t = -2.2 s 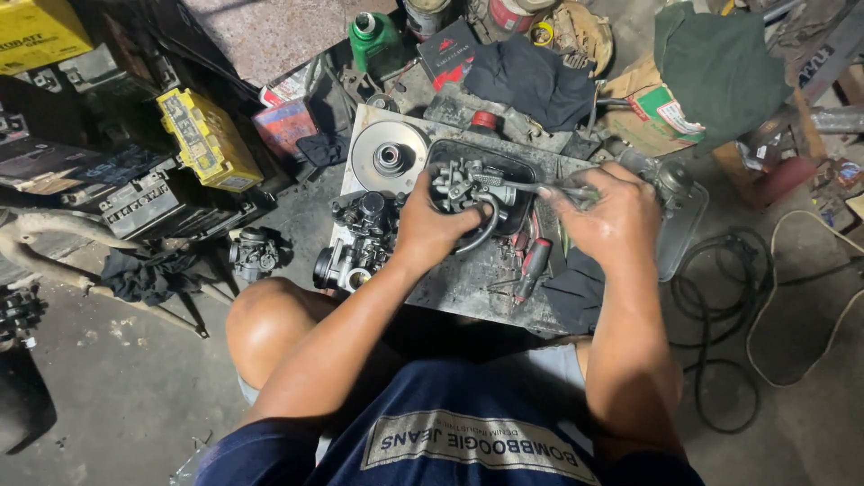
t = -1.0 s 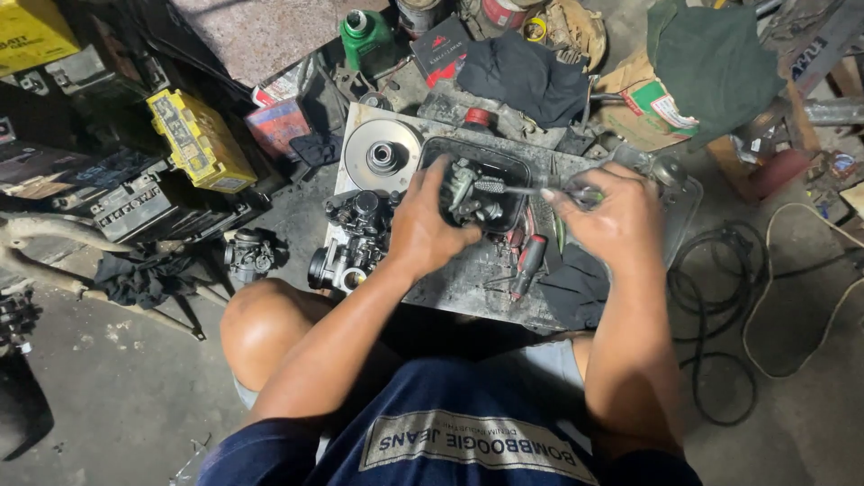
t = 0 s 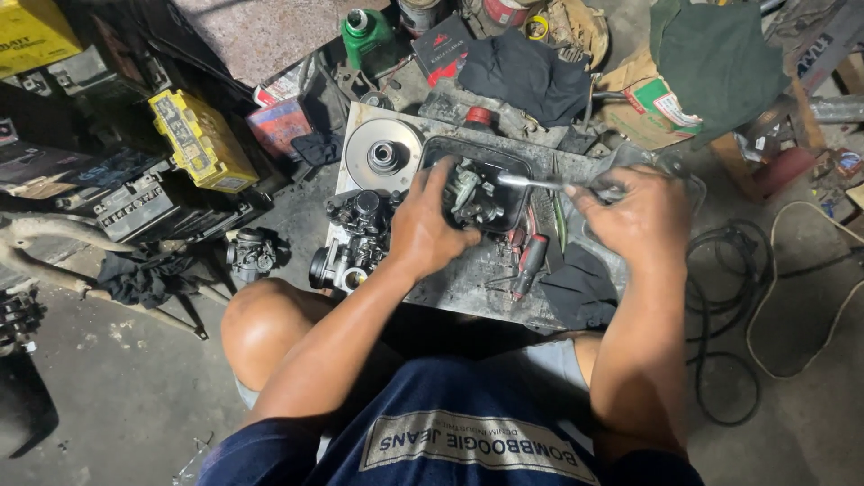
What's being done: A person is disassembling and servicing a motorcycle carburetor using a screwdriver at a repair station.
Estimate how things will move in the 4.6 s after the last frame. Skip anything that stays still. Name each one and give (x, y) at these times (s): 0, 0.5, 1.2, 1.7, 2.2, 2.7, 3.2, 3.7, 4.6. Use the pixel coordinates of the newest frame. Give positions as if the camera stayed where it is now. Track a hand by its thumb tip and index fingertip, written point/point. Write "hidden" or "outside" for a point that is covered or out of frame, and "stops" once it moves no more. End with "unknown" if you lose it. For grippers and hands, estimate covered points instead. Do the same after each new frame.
silver carburetor with black hose: (470, 193) (469, 193) (456, 182) (447, 173) (452, 176) (460, 195) (445, 182) stops
small wire brush with dark handle: (560, 186) (552, 184) (538, 189) (549, 177) (571, 185) (503, 197) (539, 188) stops
left hand: (480, 241)/(453, 162) (477, 240)/(451, 161) (476, 210)/(427, 151) (480, 204)/(428, 148) (426, 164)/(416, 151) (452, 180)/(436, 156) (423, 164)/(410, 149) (421, 165)/(410, 150) (423, 158)/(411, 147)
right hand: (576, 189)/(596, 184) (569, 187)/(587, 184) (545, 200)/(548, 185) (565, 187)/(567, 178) (579, 188)/(575, 181) (519, 205)/(516, 197) (558, 195)/(557, 188) stops

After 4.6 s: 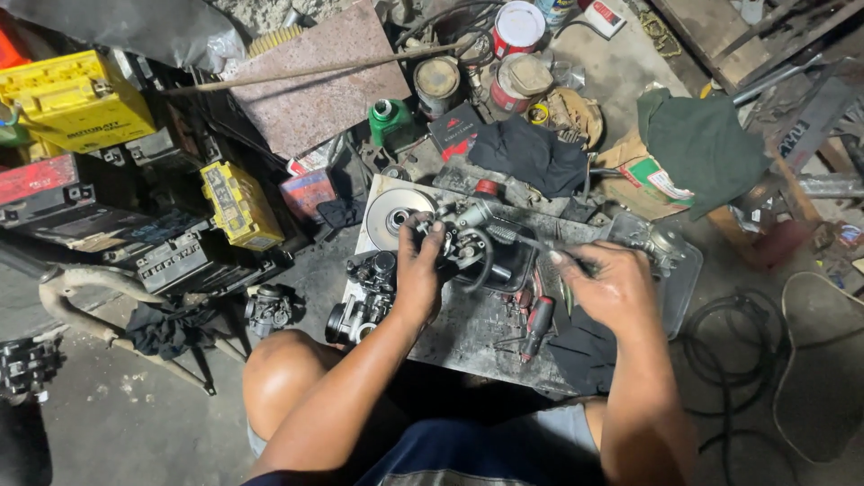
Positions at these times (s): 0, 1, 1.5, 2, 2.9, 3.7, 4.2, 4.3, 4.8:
silver carburetor with black hose: (456, 240) (457, 230) (455, 230) (449, 226) (444, 220) (445, 222) (455, 229) stops
small wire brush with dark handle: (547, 248) (540, 262) (513, 260) (533, 261) (550, 259) (570, 237) (528, 255) (518, 253) (524, 262)
left hand: (440, 222)/(429, 213) (432, 225)/(420, 221) (442, 222)/(425, 223) (438, 214)/(419, 218) (434, 215)/(419, 216) (426, 220)/(434, 223) (444, 224)/(431, 232) (448, 219)/(440, 228) (445, 219)/(441, 227)
right hand: (564, 258)/(563, 255) (559, 269)/(561, 263) (529, 267)/(529, 264) (552, 268)/(554, 264) (561, 275)/(568, 261) (585, 249)/(597, 240) (541, 262)/(542, 254) (531, 261)/(531, 255) (539, 264)/(537, 262)

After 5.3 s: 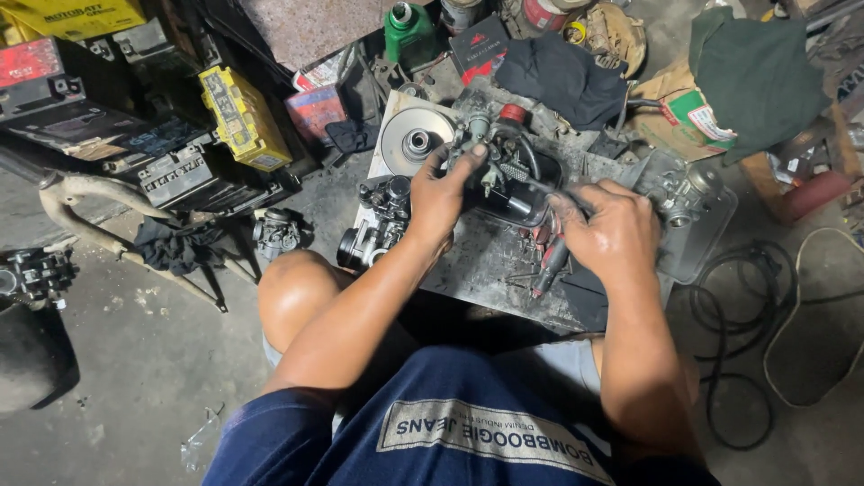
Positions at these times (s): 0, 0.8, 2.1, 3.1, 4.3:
silver carburetor with black hose: (478, 155) (485, 161) (499, 165) (492, 162) (487, 156)
small wire brush with dark handle: (545, 189) (552, 192) (583, 185) (559, 208) (557, 209)
left hand: (479, 146)/(449, 147) (484, 155)/(452, 150) (502, 161)/(471, 147) (491, 144)/(471, 145) (479, 146)/(457, 142)
right hand: (557, 199)/(564, 194) (566, 204)/(573, 194) (596, 195)/(600, 189) (576, 214)/(575, 207) (570, 216)/(575, 212)

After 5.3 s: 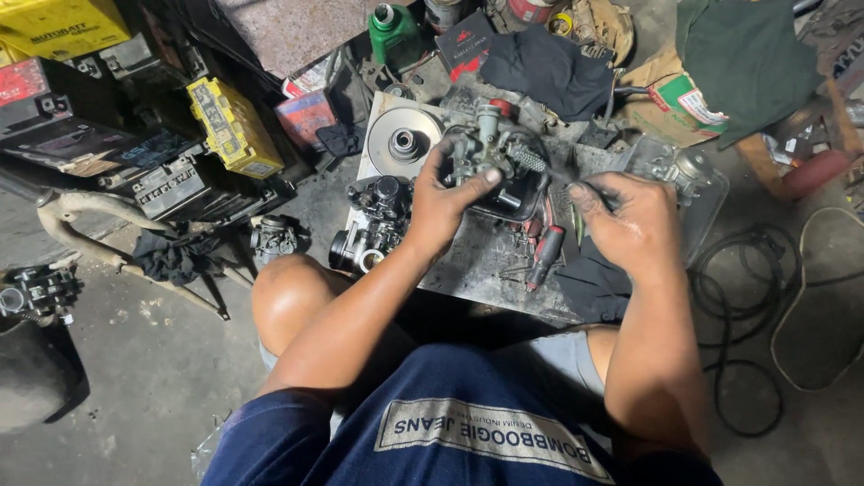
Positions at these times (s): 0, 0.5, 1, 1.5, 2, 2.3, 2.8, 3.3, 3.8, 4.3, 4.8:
silver carburetor with black hose: (478, 153) (482, 163) (487, 162) (485, 157) (492, 167) (518, 186) (524, 181) (513, 183) (476, 150) (482, 160) (479, 162)
small wire brush with dark handle: (566, 180) (557, 184) (571, 188) (564, 199) (596, 156) (577, 160) (595, 155) (592, 157) (567, 190) (550, 194) (601, 165)
left hand: (497, 173)/(463, 138) (504, 188)/(464, 136) (512, 194)/(469, 138) (510, 191)/(463, 139) (515, 203)/(470, 145) (515, 233)/(499, 160) (527, 222)/(475, 120) (521, 222)/(497, 145) (490, 178)/(457, 123) (497, 201)/(456, 126) (498, 202)/(457, 125)
right hand: (579, 182)/(579, 189) (576, 189)/(573, 194) (581, 196)/(581, 197) (581, 205)/(583, 204) (587, 184)/(597, 186) (548, 170)/(562, 163) (569, 167)/(572, 165) (544, 179)/(549, 157) (570, 203)/(579, 185) (551, 204)/(555, 185) (614, 173)/(610, 169)

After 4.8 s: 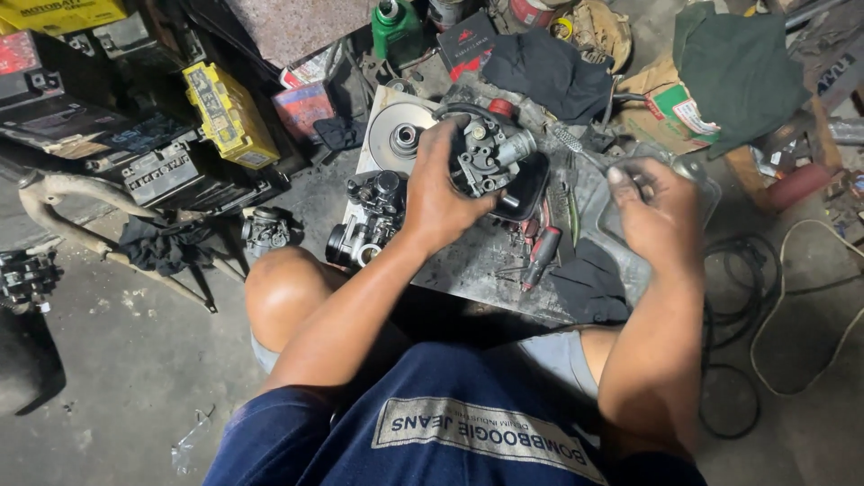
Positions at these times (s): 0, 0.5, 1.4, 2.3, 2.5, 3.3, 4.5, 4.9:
silver carburetor with black hose: (485, 157) (490, 164) (491, 165) (498, 176) (497, 176) (503, 182) (493, 173) (482, 155)
small wire brush with dark handle: (602, 166) (553, 184) (589, 168) (561, 176) (564, 171) (573, 172) (569, 178) (569, 183)
left hand: (501, 198)/(464, 119) (493, 205)/(467, 128) (494, 206)/(474, 123) (493, 214)/(493, 133) (488, 214)/(488, 134) (489, 216)/(499, 145) (496, 215)/(483, 129) (498, 196)/(462, 123)
right hand: (616, 174)/(611, 170) (563, 185)/(568, 184) (599, 176)/(601, 174) (572, 177)/(581, 180) (571, 173)/(583, 173) (580, 174)/(592, 172) (577, 178)/(586, 173) (575, 186)/(588, 182)

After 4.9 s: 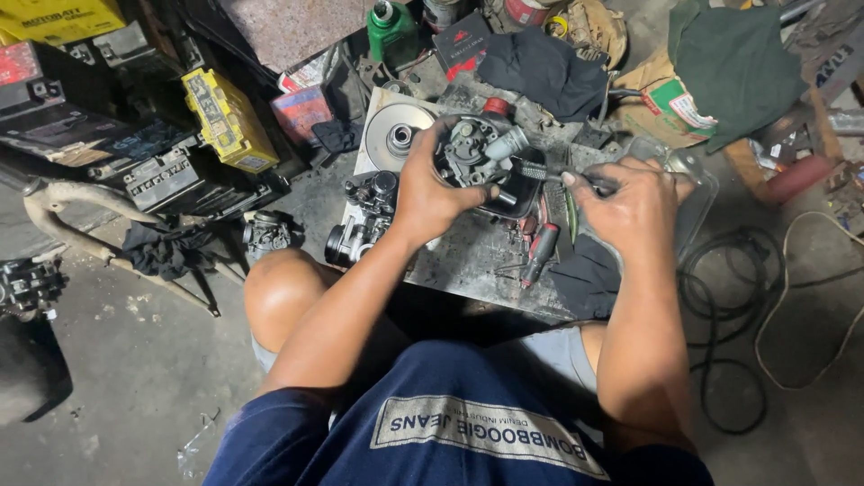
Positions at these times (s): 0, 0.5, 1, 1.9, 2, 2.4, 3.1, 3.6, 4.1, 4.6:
silver carburetor with black hose: (477, 153) (483, 162) (482, 156) (497, 168) (499, 172) (486, 167) (465, 152) (478, 156) (501, 188) (502, 189)
small wire brush with dark handle: (563, 178) (572, 162) (587, 162) (564, 186) (540, 194) (569, 182) (540, 184) (589, 154) (533, 183) (568, 182)
left hand: (493, 193)/(456, 122) (501, 194)/(470, 138) (497, 188)/(462, 132) (498, 211)/(476, 131) (503, 217)/(480, 136) (488, 208)/(466, 129) (492, 194)/(445, 118) (491, 204)/(455, 118) (499, 225)/(494, 147) (498, 227)/(497, 151)
right hand: (569, 182)/(582, 177) (579, 161)/(577, 170) (597, 158)/(597, 168) (573, 180)/(581, 184) (544, 192)/(554, 190) (578, 185)/(593, 178) (533, 181)/(548, 176) (600, 160)/(609, 172) (534, 180)/(547, 181) (576, 186)/(594, 182)

